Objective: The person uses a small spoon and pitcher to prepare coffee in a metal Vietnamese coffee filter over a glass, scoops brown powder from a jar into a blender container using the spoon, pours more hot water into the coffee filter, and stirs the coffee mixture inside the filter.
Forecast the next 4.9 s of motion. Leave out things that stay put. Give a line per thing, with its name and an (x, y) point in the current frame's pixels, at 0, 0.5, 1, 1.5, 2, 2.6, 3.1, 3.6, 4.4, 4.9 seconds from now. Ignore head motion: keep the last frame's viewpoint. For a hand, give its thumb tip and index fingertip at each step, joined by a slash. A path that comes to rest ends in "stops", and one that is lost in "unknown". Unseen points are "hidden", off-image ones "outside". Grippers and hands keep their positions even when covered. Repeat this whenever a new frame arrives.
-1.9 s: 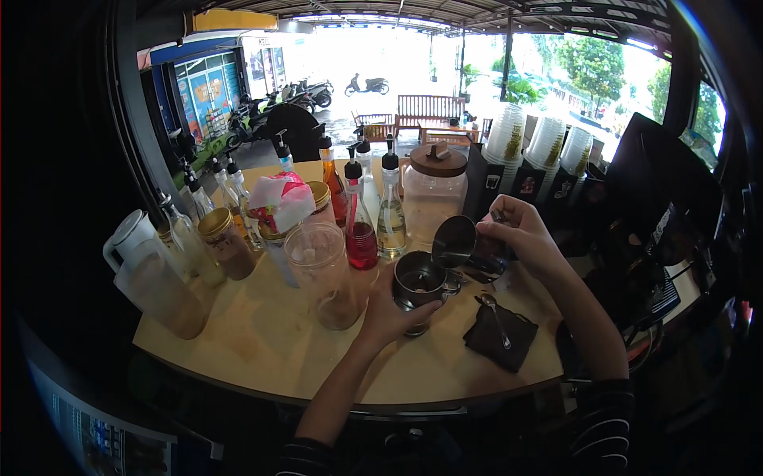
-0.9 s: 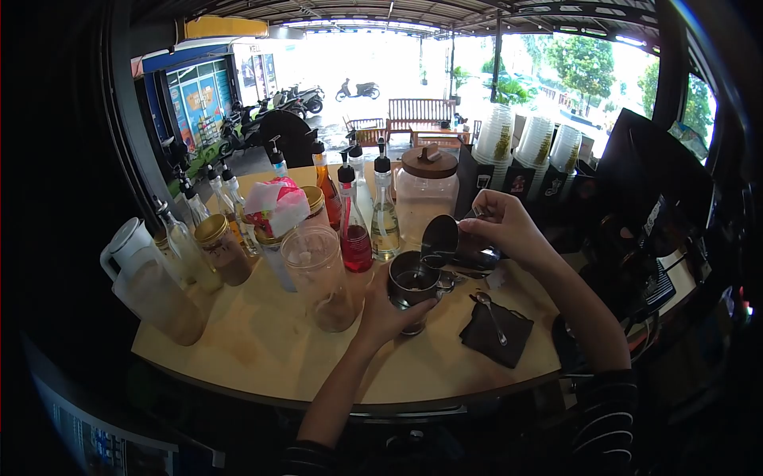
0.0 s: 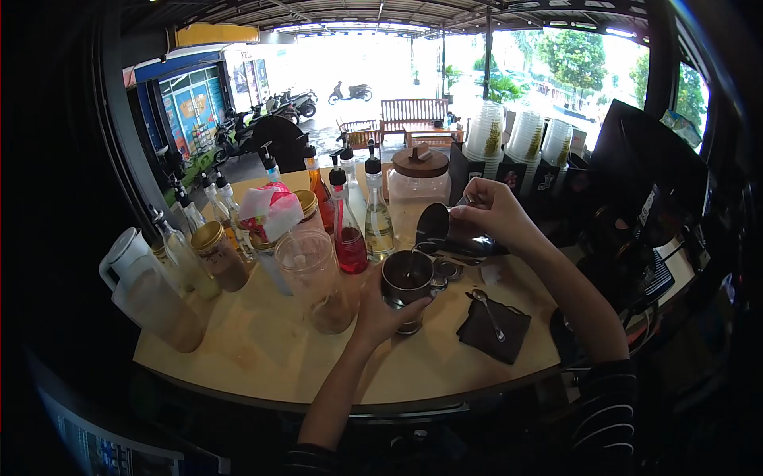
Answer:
small stainless steel pitcher: (453, 234) (461, 266) (446, 288) (445, 295) stops
small metal spoon: (490, 313) (490, 313) (490, 313) (495, 304) (458, 249) (401, 263) (410, 257) (413, 258) (419, 260) (420, 262)
right hand: (449, 211)/(467, 207) (474, 242)/(485, 249) (460, 270)/(463, 277) (494, 325)/(500, 317) (493, 257)/(489, 255) (419, 256)/(418, 253) (425, 257)/(423, 254) (429, 259)/(424, 255) (428, 261)/(426, 258) (423, 264)/(417, 256)

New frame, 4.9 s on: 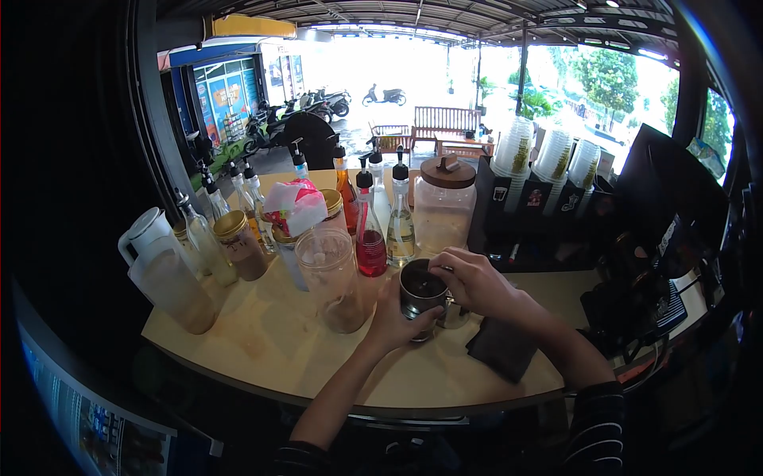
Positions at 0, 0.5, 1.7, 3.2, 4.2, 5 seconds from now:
small metal spoon: (434, 273) (431, 276) (449, 260) (439, 274) (447, 281) (445, 285)
left hand: (441, 310)/(416, 270) (440, 309)/(417, 272) (440, 310)/(415, 271) (448, 303)/(414, 265) (438, 311)/(420, 254) (435, 311)/(417, 256)
right hand: (440, 274)/(435, 265) (439, 277)/(437, 268) (453, 260)/(446, 256) (454, 253)/(447, 259) (465, 266)/(455, 269) (461, 278)/(453, 282)

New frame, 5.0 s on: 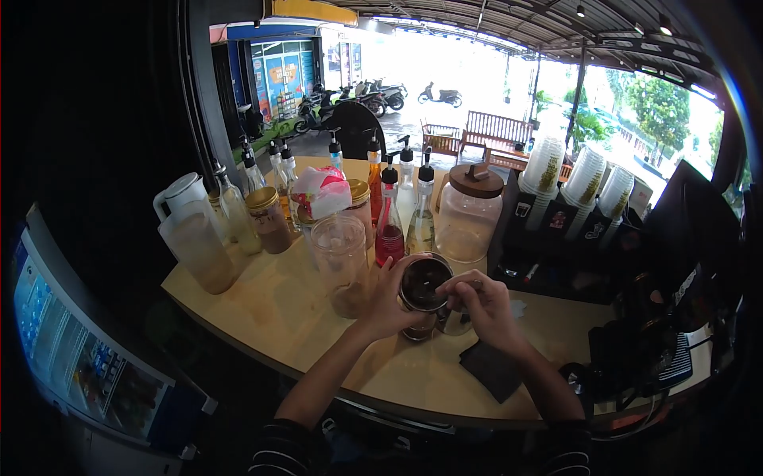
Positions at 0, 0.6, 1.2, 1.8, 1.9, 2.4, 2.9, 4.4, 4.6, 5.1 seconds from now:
small metal spoon: (438, 289) (438, 290) (436, 285) (439, 277) (440, 280) (442, 278) (437, 271) (439, 272) (437, 272) (436, 264)
right hand: (457, 285)/(448, 288) (459, 287)/(449, 290) (463, 260)/(451, 274) (462, 249)/(452, 265) (454, 257)/(449, 272) (457, 252)/(449, 269) (456, 258)/(445, 267) (455, 249)/(448, 266) (452, 246)/(447, 264) (451, 239)/(446, 255)

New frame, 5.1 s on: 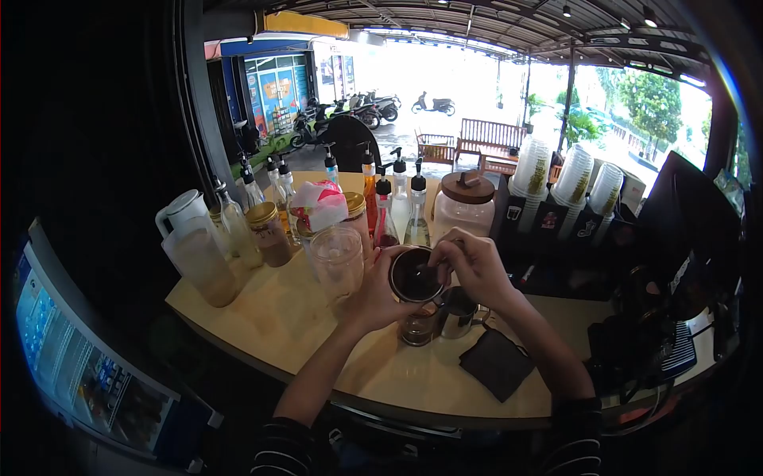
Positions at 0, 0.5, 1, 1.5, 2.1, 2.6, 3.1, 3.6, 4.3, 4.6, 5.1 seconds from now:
left hand: (427, 305)/(411, 250) (436, 296)/(404, 251) (440, 292)/(400, 252) (438, 293)/(402, 253) (428, 302)/(405, 250) (428, 305)/(410, 250) (433, 303)/(401, 256) (432, 300)/(405, 251) (427, 307)/(410, 253) (435, 301)/(410, 253) (435, 313)/(414, 264)
right hand: (441, 244)/(437, 259) (442, 251)/(436, 262) (444, 249)/(436, 253) (447, 252)/(439, 257) (438, 257)/(432, 263) (442, 243)/(440, 256) (439, 246)/(433, 258) (437, 251)/(431, 259) (425, 258)/(427, 269) (446, 240)/(439, 251) (459, 245)/(449, 257)

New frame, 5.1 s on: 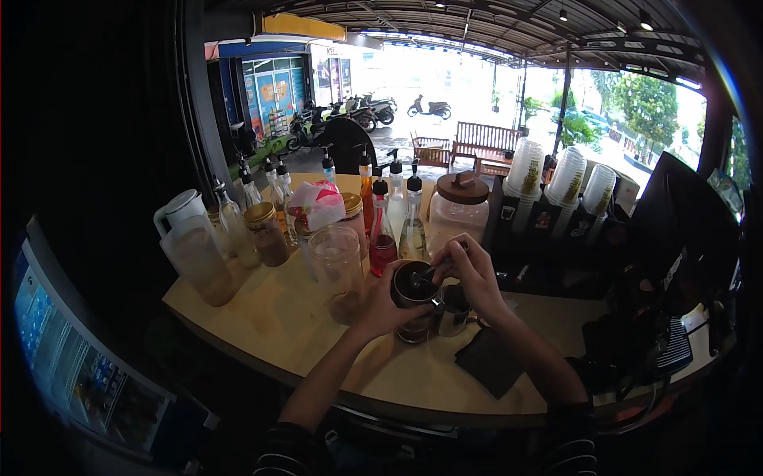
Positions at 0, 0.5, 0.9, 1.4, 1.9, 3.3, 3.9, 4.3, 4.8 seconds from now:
small stainless steel pitcher: (452, 312) (452, 312) (452, 312) (455, 310) (466, 265) (442, 241) (445, 246) (447, 245) (441, 237)
small metal spoon: (429, 273) (416, 272) (409, 258) (386, 259) (382, 255) (390, 260) (385, 263) stops
left hand: (431, 309)/(410, 262) (427, 290)/(419, 270) (415, 270)/(407, 266) (389, 258)/(388, 253) (381, 252)/(380, 248) (386, 257)/(385, 252) (381, 258)/(379, 253) stops
right hand: (454, 242)/(444, 254) (423, 263)/(428, 264) (474, 278)/(475, 269) (472, 305)/(473, 310) (491, 249)/(500, 257) (451, 229)/(464, 225) (456, 233)/(471, 230) (457, 231)/(471, 227) (454, 222)/(469, 220)

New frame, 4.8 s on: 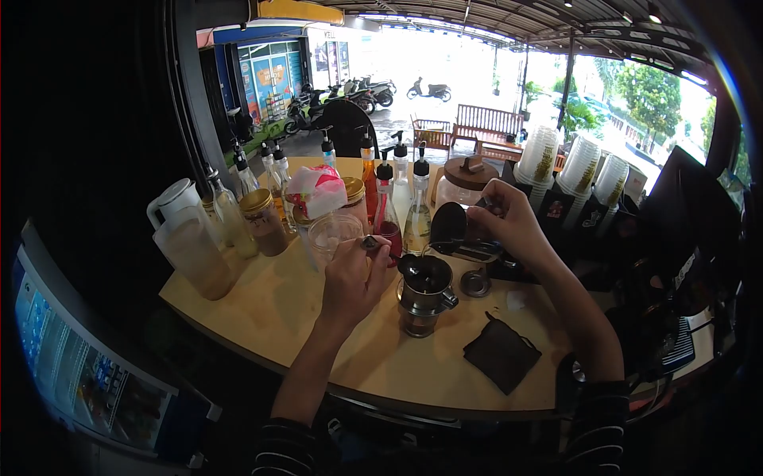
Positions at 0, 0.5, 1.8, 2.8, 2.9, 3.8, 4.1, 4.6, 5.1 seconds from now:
small stainless steel pitcher: (465, 234) (476, 232) (503, 269) (480, 307) (477, 320) stops
small metal spoon: (391, 255) (392, 253) (394, 258) (430, 272) (434, 274) (437, 288) (436, 284) (438, 279) (435, 277)
left hand: (385, 250)/(382, 243) (387, 251)/(384, 242) (384, 258)/(386, 251) (421, 269)/(422, 262) (427, 270)/(429, 266) (439, 308)/(419, 261) (437, 308)/(418, 263) (444, 302)/(423, 250) (438, 307)/(421, 248)
right hand: (469, 212)/(485, 210) (484, 209)/(501, 209) (521, 241)/(531, 247) (492, 290)/(496, 287) (489, 287)/(498, 266) (450, 297)/(452, 285) (442, 298)/(443, 286) (448, 305)/(447, 290) (446, 289)/(447, 278)

